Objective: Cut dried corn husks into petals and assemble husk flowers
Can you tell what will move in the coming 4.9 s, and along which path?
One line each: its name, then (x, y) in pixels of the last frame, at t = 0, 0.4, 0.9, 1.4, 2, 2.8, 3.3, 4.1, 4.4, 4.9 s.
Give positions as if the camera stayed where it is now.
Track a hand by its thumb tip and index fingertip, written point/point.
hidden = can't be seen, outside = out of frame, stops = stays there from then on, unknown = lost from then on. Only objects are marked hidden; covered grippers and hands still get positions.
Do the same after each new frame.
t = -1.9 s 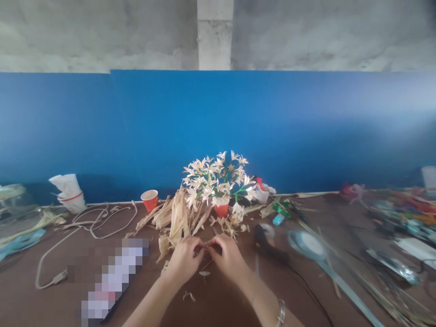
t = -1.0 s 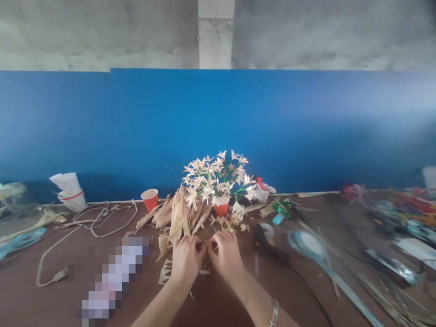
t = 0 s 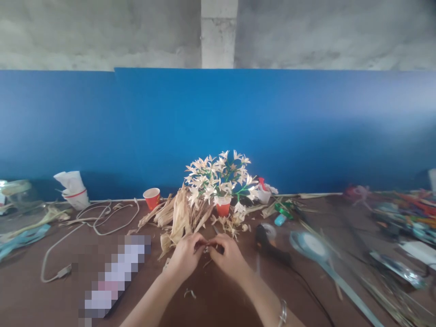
black-handled scissors: hidden hidden hidden hidden hidden (225, 246) (225, 238) (214, 238) (211, 240) (211, 242)
left hand: (202, 245)/(205, 248) (204, 246)/(207, 246) (204, 245)/(206, 250) (199, 242)/(200, 247) (196, 251)/(201, 254) (196, 251)/(198, 253) (174, 225)/(177, 226) (176, 227)/(175, 230) (164, 223)/(164, 216) (175, 224)/(175, 227)
right hand: (211, 249)/(206, 250) (213, 244)/(211, 248) (214, 243)/(214, 250) (218, 239)/(217, 245) (219, 241)/(214, 241) (241, 228)/(240, 227) (233, 249)/(229, 241) (220, 246)/(214, 233) (219, 250)/(211, 237) (218, 250)/(210, 238)

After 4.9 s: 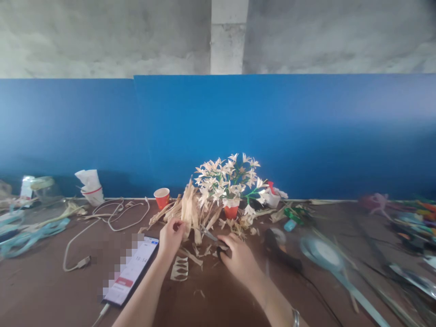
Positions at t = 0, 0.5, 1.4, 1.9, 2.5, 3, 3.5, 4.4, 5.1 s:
black-handled scissors: (219, 243) (214, 246) (198, 240) (198, 240) (217, 237) (223, 240) (221, 243) (215, 251) (216, 253)
broad dried corn husk: (187, 210) (184, 212) (182, 215) (174, 215) (199, 239) (199, 227) (191, 218) (192, 220) (190, 215)
left hand: (183, 224)/(183, 227) (186, 223)/(184, 223) (191, 225)/(191, 225) (188, 221)/(188, 220) (201, 250)/(206, 241) (214, 234)/(213, 239) (204, 226)/(202, 227) (203, 226)/(200, 229) (200, 224)/(198, 229)
right hand: (225, 252)/(217, 239) (221, 256)/(213, 242) (207, 248)/(198, 238) (211, 248)/(204, 243) (208, 248)/(211, 238) (217, 241)/(220, 232) (211, 246)/(216, 239) (203, 254)/(209, 256) (206, 258)/(208, 260)

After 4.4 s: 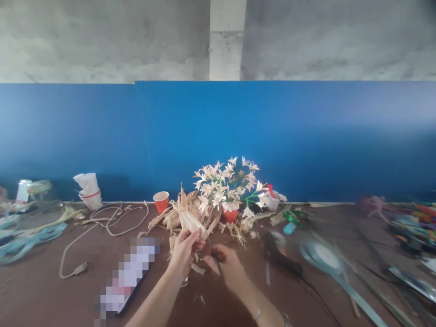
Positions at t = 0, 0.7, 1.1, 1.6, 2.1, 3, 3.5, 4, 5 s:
black-handled scissors: (215, 255) (216, 258) (217, 259) (220, 262) (220, 265) (220, 265) (220, 261) stops
left hand: (203, 230)/(200, 233) (200, 228)/(198, 233) (198, 228)/(196, 235) (198, 230)/(195, 239) (195, 228)/(192, 237) (198, 229)/(194, 238) (196, 227)/(192, 232) (198, 228)/(194, 232) (198, 228)/(196, 231)
right hand: (203, 258)/(209, 261) (206, 263)/(208, 265) (207, 266)/(211, 268) (212, 268)/(216, 271) (213, 274)/(214, 275) (213, 272)/(215, 275) (213, 267)/(215, 270) stops

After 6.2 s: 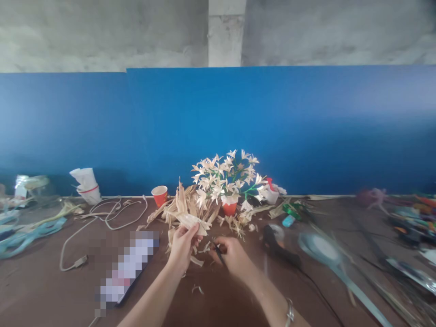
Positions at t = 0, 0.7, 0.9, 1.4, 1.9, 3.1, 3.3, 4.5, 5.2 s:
black-handled scissors: (217, 250) (220, 247) (220, 247) (220, 247) (219, 248) (225, 248) (225, 248) (227, 232) (222, 244)
broad dried corn husk: (191, 223) (186, 215) (187, 214) (189, 215) (191, 215) (197, 223) (192, 220) (186, 220) (210, 229)
left hand: (201, 224)/(198, 227) (193, 220)/(193, 220) (194, 221)/(192, 221) (196, 222)/(195, 222) (198, 223)/(197, 223) (207, 232)/(205, 232) (204, 228)/(201, 229) (199, 233)/(202, 230) (211, 245)/(211, 246)
right hand: (210, 255)/(212, 257) (216, 258)/(217, 259) (216, 257)/(217, 259) (217, 258)/(217, 259) (216, 258)/(217, 260) (226, 260)/(227, 259) (229, 263)/(228, 259) (219, 241)/(219, 233) (219, 246)/(215, 236)

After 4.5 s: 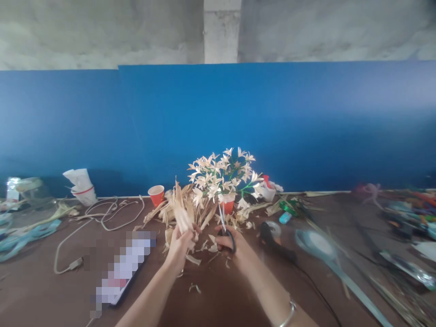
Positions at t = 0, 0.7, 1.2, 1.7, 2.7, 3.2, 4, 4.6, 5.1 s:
black-handled scissors: (224, 230) (219, 242) (217, 240) (219, 239) (222, 236) (214, 247) (211, 245) (211, 248) (212, 249)
broad dried corn husk: (183, 219) (207, 227) (209, 227) (205, 225) (200, 222) (195, 220) (186, 218) stops
left hand: (197, 232)/(199, 229) (209, 244)/(208, 245) (206, 240)/(206, 243) (209, 241)/(208, 245) (210, 238)/(209, 238) unknown
right hand: (216, 239)/(217, 231) (216, 244)/(212, 234) (220, 242)/(215, 233) (218, 243)/(215, 233) (220, 239)/(219, 229) (204, 247)/(207, 242) (201, 249)/(205, 252) stops

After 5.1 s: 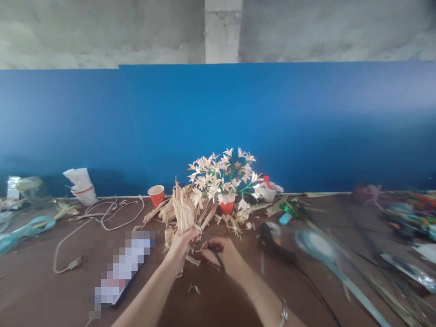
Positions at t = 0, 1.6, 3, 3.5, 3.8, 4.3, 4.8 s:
black-handled scissors: (211, 250) (220, 231) (219, 239) (209, 245) (210, 245) (210, 243) (212, 248)
broad dried corn husk: (185, 218) (193, 228) (198, 225) (185, 217) stops
left hand: (200, 231)/(196, 234) (201, 227)/(207, 221) (199, 227)/(208, 229) (195, 223)/(192, 229) (197, 224)/(196, 229) (197, 225)/(196, 229) (197, 228)/(195, 228)
right hand: (201, 251)/(203, 255) (212, 239)/(211, 233) (208, 242)/(211, 232) (200, 252)/(199, 250) (200, 252)/(201, 250) (203, 248)/(204, 253) (205, 254)/(207, 259)

